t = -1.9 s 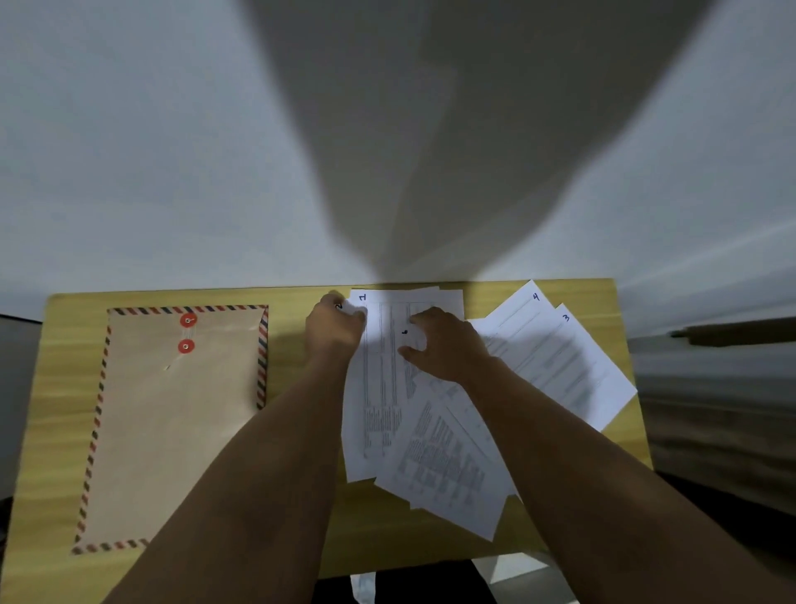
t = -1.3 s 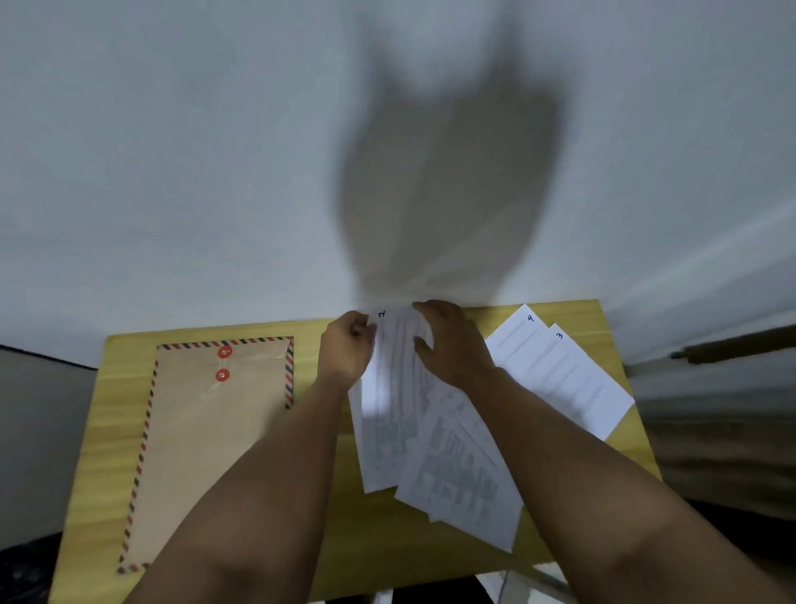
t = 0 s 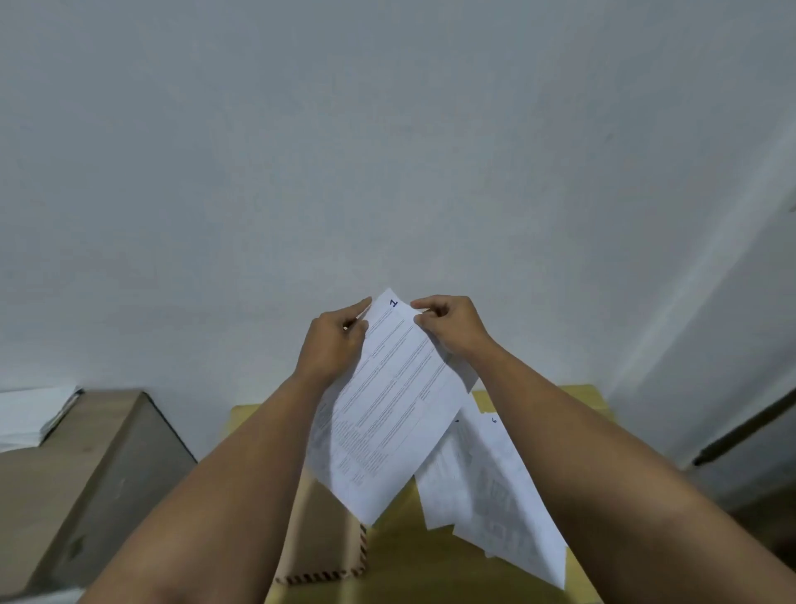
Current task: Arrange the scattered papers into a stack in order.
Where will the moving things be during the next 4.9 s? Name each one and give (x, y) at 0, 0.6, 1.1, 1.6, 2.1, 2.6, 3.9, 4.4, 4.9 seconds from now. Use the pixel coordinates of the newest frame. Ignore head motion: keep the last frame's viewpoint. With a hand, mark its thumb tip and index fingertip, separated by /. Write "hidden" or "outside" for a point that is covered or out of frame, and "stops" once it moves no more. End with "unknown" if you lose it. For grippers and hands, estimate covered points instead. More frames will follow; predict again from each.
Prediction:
printed sheet numbered 1: (383, 408) (365, 451) (361, 445) (353, 456) (348, 432) (338, 359) (351, 354) (377, 370) (457, 377)
printed sheet numbered 2: hidden (445, 435) (443, 445) (439, 449) (420, 417) (416, 314) hidden hidden hidden
left hand: (361, 321)/(368, 300) (341, 388)/(343, 377) (336, 402)/(343, 386) (330, 410)/(337, 395) (330, 387)/(338, 371) (322, 297)/(333, 274) (329, 279)/(327, 285) (361, 299)/(364, 291) (434, 319)/(445, 303)
right hand: (422, 324)/(418, 312) (427, 399)/(420, 391) (415, 411)/(405, 402) (403, 402)/(400, 404) (405, 369)/(406, 372) (408, 265)/(406, 270) (377, 275)/(373, 266) (414, 294)/(407, 270) (489, 325)/(480, 299)

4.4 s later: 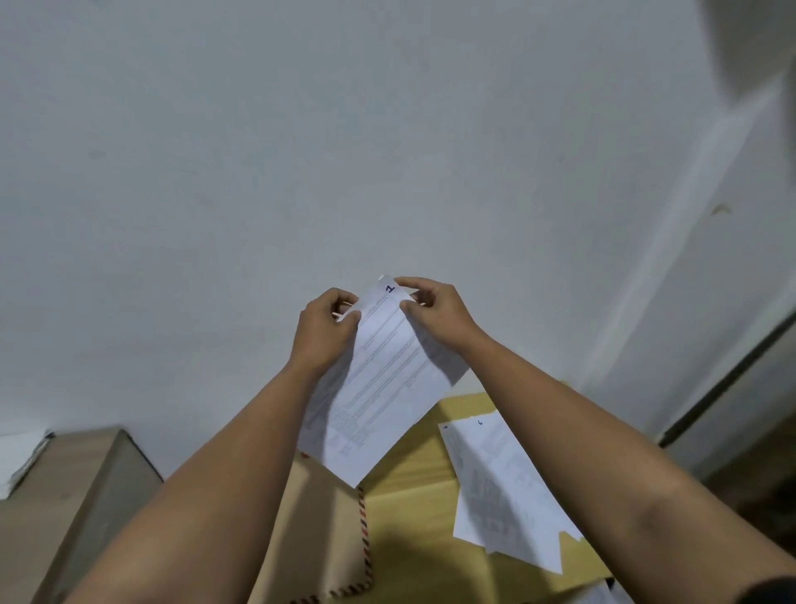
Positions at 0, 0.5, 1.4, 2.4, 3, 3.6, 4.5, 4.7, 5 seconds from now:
printed sheet numbered 1: (376, 380) (449, 380) (472, 440) (473, 426) (450, 392) (412, 412) (449, 452) (432, 448) (438, 437)
printed sheet numbered 3: hidden hidden (565, 463) (554, 453) (514, 355) hidden hidden hidden hidden
left hand: (355, 313)/(358, 305) (423, 328)/(432, 312) (461, 403)/(465, 393) (461, 398)/(466, 384) (428, 360)/(446, 333) (377, 355)/(393, 317) (419, 395)/(438, 374) (403, 401)/(417, 384) (411, 404)/(429, 385)
right hand: (405, 305)/(396, 283) (474, 329)/(464, 306) (574, 425)/(573, 412) (553, 402)/(548, 398) (519, 322)/(517, 333) (444, 326)/(435, 340) (470, 381)/(459, 366) (473, 404)/(466, 390) (508, 404)/(507, 394)

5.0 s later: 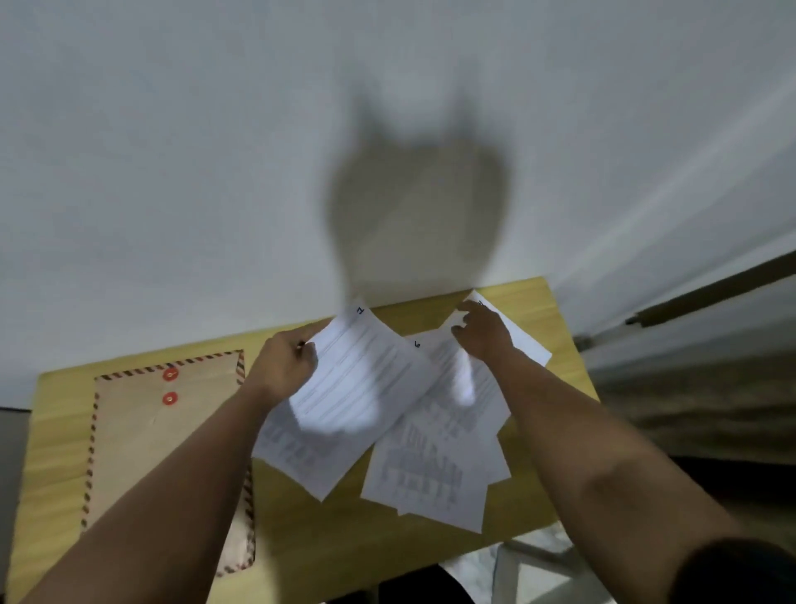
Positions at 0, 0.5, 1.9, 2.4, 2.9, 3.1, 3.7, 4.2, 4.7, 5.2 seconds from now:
printed sheet numbered 1: (342, 399) (361, 384) (245, 560) (182, 575) (218, 510) (254, 474) (268, 403) (283, 405) (275, 427) (236, 466)
printed sheet numbered 4: (479, 374) (471, 373) outside hidden hidden hidden hidden hidden hidden hidden
left hand: (305, 347)/(333, 320) (334, 331)/(357, 323) (102, 496)/(163, 418) (10, 518)/(15, 426) (104, 448)/(121, 398) (163, 420)/(188, 335) (241, 370)/(257, 327) (248, 366)/(277, 321) (241, 391)/(272, 342) (160, 438)/(210, 358)
right hand: (454, 330)/(457, 309) (468, 329)/(481, 296) (334, 392)/(338, 414) (194, 464)/(172, 435) (300, 393)/(266, 352) (322, 353)/(287, 319) (417, 366)/(423, 330) (421, 371)/(433, 331) (451, 360)/(437, 344) (463, 324)/(437, 302)

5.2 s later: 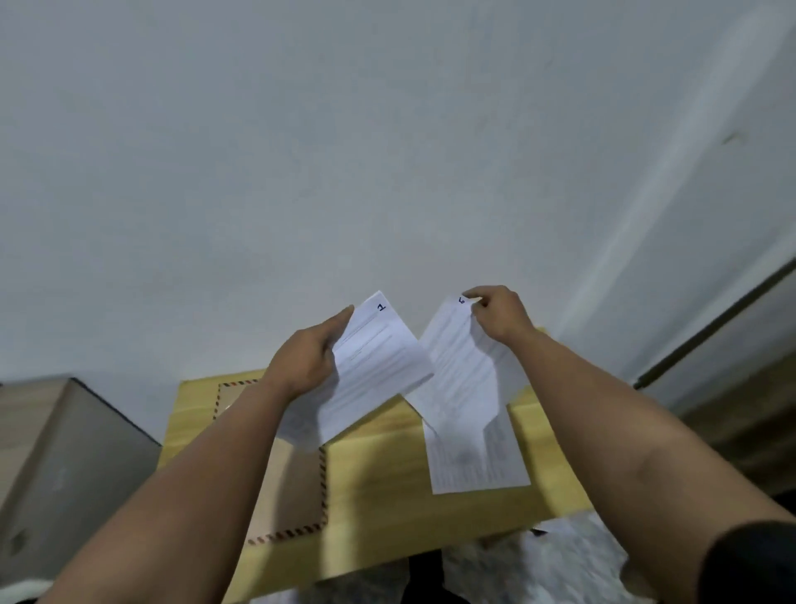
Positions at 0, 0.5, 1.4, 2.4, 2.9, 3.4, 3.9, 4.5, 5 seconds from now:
printed sheet numbered 1: (354, 371) (354, 370) (405, 336) (391, 426) (386, 414) (369, 358) (319, 350) (332, 360) (416, 342)
printed sheet numbered 5: (460, 374) (422, 338) hidden hidden hidden hidden hidden hidden hidden
printed sheet numbered 6: (475, 442) (475, 442) (475, 442) (463, 429) (457, 414) (413, 310) hidden hidden hidden
left hand: (319, 348)/(350, 305) (309, 315)/(340, 265) (373, 296)/(372, 294) (363, 397)/(359, 381) (359, 395)/(367, 366) (323, 343)/(344, 300) (260, 322)/(286, 309) (273, 308)/(273, 318) (359, 338)/(356, 331)
right hand: (481, 309)/(465, 299) (414, 262)/(407, 261) (437, 283)/(429, 264) (461, 391)/(457, 365) (467, 354)/(472, 364) (422, 290)/(418, 290) (377, 272)/(368, 275) (384, 289)/(385, 292) (453, 342)/(454, 326)

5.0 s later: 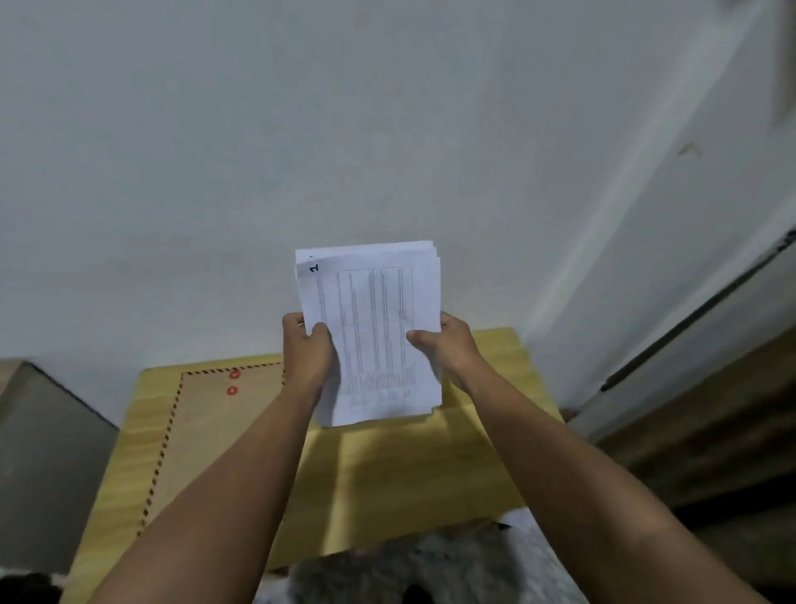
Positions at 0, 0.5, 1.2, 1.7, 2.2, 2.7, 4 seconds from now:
printed sheet numbered 1: (373, 336) (426, 366) (431, 359) (431, 355) (425, 375) (438, 360) (428, 403)
left hand: (316, 331)/(315, 324) (385, 360)/(383, 357) (384, 313)/(388, 326) (392, 298)/(395, 310) (381, 356)/(393, 352) (389, 340)/(396, 335) (404, 371)/(417, 376)
right hand: (410, 338)/(413, 322) (453, 370)/(456, 362) (461, 339)/(457, 339) (464, 296)/(455, 288) (465, 348)/(458, 331) (465, 346)/(463, 339) (467, 361)/(460, 363)

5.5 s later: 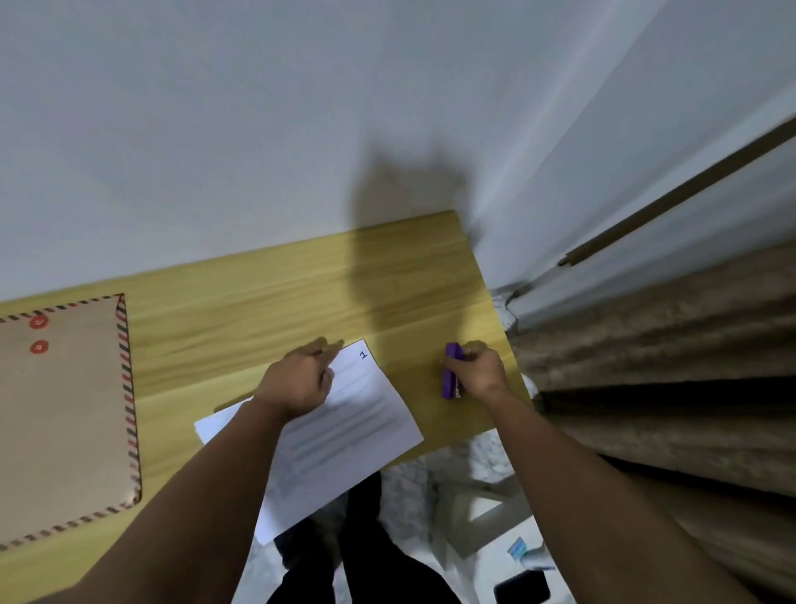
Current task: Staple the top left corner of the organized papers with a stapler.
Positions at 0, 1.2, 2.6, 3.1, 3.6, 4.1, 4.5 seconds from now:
printed sheet numbered 1: (321, 436) (287, 391) (283, 333) (299, 341) (295, 349) (305, 367) (318, 374)
purple stapler: (453, 370) (407, 340) (435, 273) (444, 290) (465, 306) (478, 337) (495, 358)
left hand: (327, 368)/(343, 340) (274, 350)/(303, 310) (278, 243)/(347, 218) (283, 252)/(352, 225) (279, 263)/(336, 246) (298, 281)/(367, 234) (318, 283)/(409, 250)
right hand: (442, 360)/(454, 365) (413, 329)/(395, 304) (388, 203)/(386, 231) (404, 237)/(396, 232) (413, 256)/(411, 235) (425, 257)/(419, 253) (429, 266)/(419, 267)

